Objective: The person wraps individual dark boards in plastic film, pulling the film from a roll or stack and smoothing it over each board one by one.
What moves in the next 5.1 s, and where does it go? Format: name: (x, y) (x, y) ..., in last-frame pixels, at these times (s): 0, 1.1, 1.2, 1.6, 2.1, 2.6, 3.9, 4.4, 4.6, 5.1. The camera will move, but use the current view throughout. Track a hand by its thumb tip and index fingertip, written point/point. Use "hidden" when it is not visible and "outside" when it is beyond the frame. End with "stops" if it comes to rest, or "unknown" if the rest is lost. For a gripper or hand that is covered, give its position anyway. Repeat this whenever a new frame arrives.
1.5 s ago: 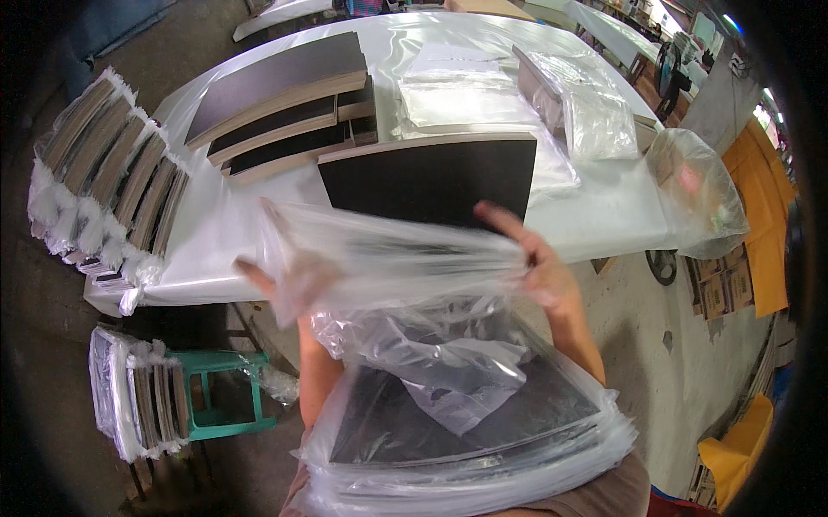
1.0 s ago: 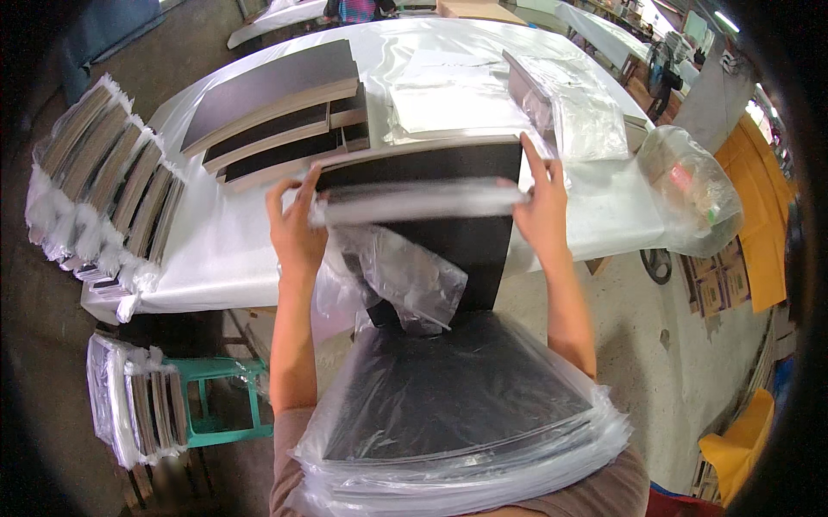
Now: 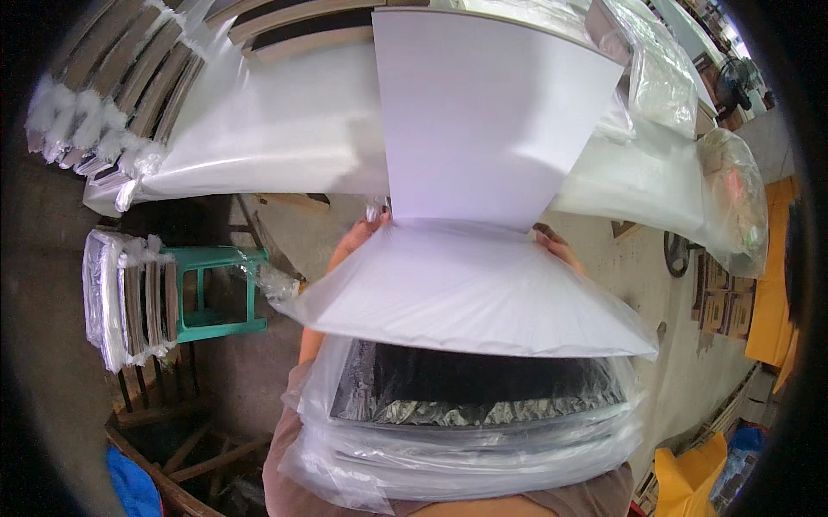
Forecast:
black and white board: (466, 295) (489, 314) stops
clear plastic bag: (466, 297) (488, 317) stops
clear plastic bag: hidden (473, 121) (476, 130) (490, 129) (493, 129) (473, 108) (488, 139) (597, 209) (417, 173) (481, 156)
left hand: (389, 219)/(390, 220) (479, 111)/(481, 102) (469, 102)/(477, 100) (326, 79)/(354, 93) (520, 138)/(500, 82) (528, 110)/(505, 69) (499, 106)/(507, 100) (364, 147)/(375, 115) (339, 176)/(350, 135) (348, 135)/(348, 79)
right hand: (543, 237)/(536, 230) (509, 95)/(510, 105) (521, 88)/(519, 99) (589, 82)/(590, 74) (556, 106)/(558, 94) (531, 130)/(534, 84) (566, 135)/(540, 152) (672, 240)/(633, 223) (636, 258)/(593, 238) (619, 224)/(608, 162)

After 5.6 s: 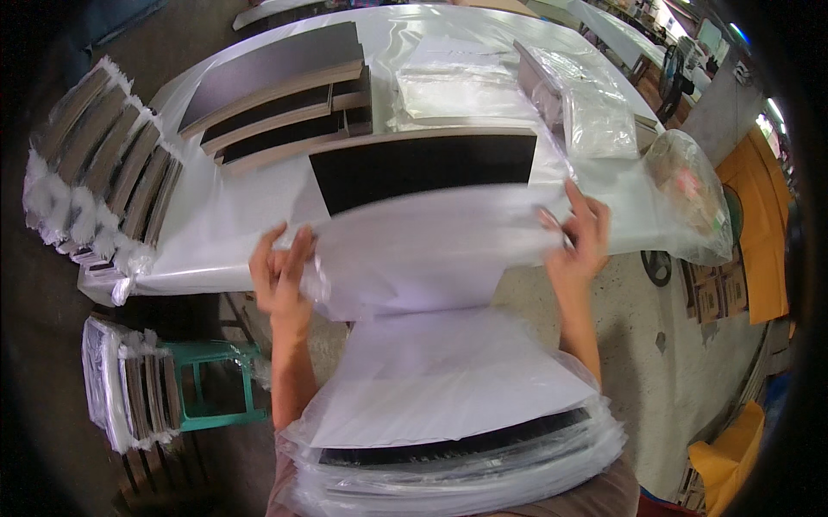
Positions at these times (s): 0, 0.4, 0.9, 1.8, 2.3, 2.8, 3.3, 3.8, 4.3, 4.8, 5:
black and white board: (427, 252) (437, 378) (453, 391) (445, 387) stops
clear plastic bag: (427, 246) (440, 370) (458, 394) (447, 390) stops
clear plastic bag: hidden hidden hidden (420, 235) (411, 246) (420, 261) (414, 267) (438, 263) (439, 257) (459, 241) (438, 262)
left hand: (307, 250)/(303, 229) (353, 352)/(354, 329) (348, 311)/(354, 311) (397, 214)/(412, 206) (422, 218)/(404, 173) (151, 295)/(167, 293) (488, 259)/(474, 191) (420, 189)/(441, 200) (450, 208)/(443, 203) (445, 233)/(442, 232) (352, 188)/(384, 200)
right hand: (555, 223)/(565, 181) (566, 346)/(544, 302) (507, 303)/(504, 297) (454, 172)/(449, 187) (424, 198)/(423, 195) (551, 183)/(552, 171) (484, 201)/(486, 200) (464, 198)/(465, 198) (462, 191)/(474, 195) (536, 165)/(487, 184) (522, 317)/(471, 300)

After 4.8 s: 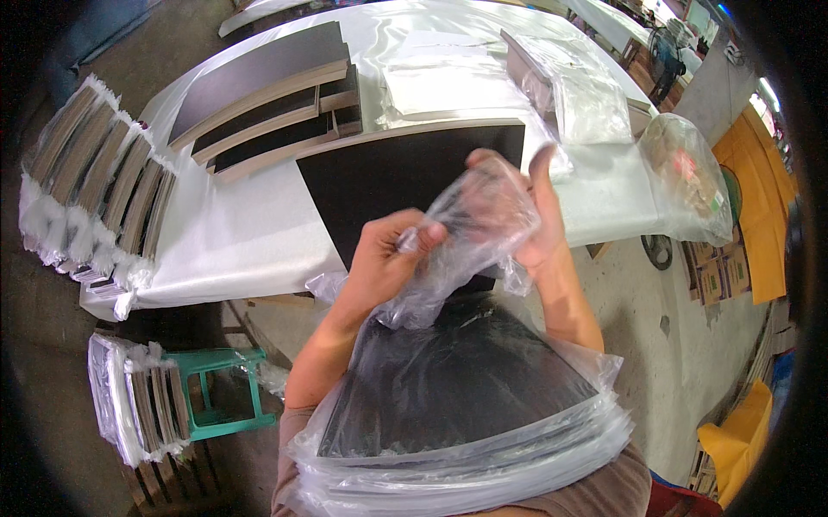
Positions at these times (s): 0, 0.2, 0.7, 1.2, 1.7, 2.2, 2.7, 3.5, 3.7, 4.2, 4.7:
black and white board: (417, 211) (417, 211) (417, 211) (417, 211) (417, 223) (430, 290) (451, 388) (453, 399) (452, 404) (450, 368) (447, 387)
clear plastic bag: (453, 239) (432, 262) (407, 320) (495, 231) (417, 172) (435, 282) (451, 390) (453, 401) (452, 404) (450, 371) (448, 389)
left hand: (438, 232)/(435, 230) (341, 193)/(374, 202) (357, 331)/(369, 302) (318, 245)/(329, 235) (299, 201)/(302, 147) (298, 306)/(309, 287) (364, 314)/(365, 311) (355, 304)/(358, 305) (354, 303)/(360, 303) (310, 285)/(318, 286) (241, 259)/(317, 170)
right hand: (526, 157)/(478, 179) (519, 313)/(468, 298) (538, 313)/(489, 279) (555, 238)/(543, 201) (524, 155)/(534, 116) (579, 234)/(582, 206) (516, 303)/(507, 292) (509, 288)/(502, 293) (498, 297)/(496, 300) (514, 290)/(516, 282) (370, 275)/(381, 222)

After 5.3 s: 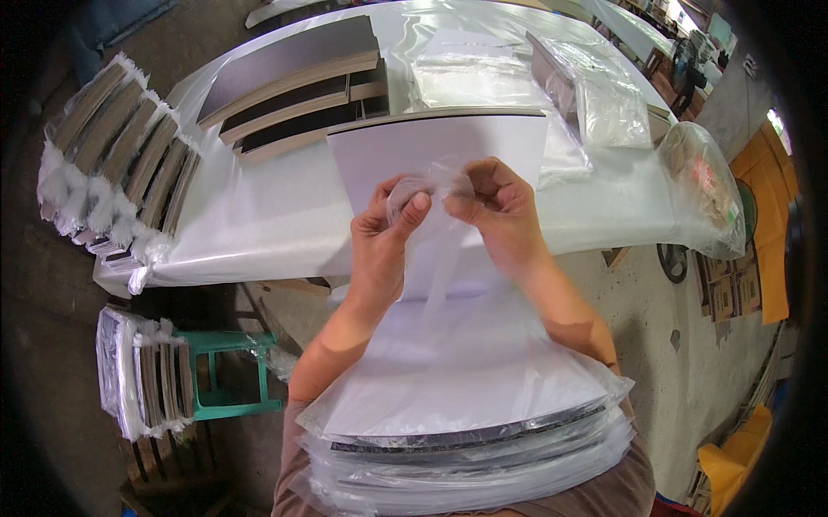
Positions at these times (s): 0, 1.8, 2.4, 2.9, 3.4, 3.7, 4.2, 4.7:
black and white board: (440, 200) (440, 200) (440, 200) (440, 200) (440, 200) (440, 200) (440, 200) (444, 236)
clear plastic bag: (433, 220) (446, 228) (440, 220) (447, 221) (453, 322) (563, 266) (444, 197) (446, 227)
left hand: (424, 201)/(429, 192) (417, 187)/(416, 196) (430, 211)/(424, 217) (395, 203)/(416, 202) (395, 309)/(401, 273) (393, 316)/(414, 279) (347, 209)/(336, 158) (316, 245)/(324, 224)
right hand: (457, 183)/(459, 172) (465, 182)/(469, 186) (497, 200)/(467, 206) (533, 231)/(468, 220) (500, 301)/(487, 272) (510, 292)/(499, 257) (537, 188)/(539, 146) (571, 191)/(576, 176)

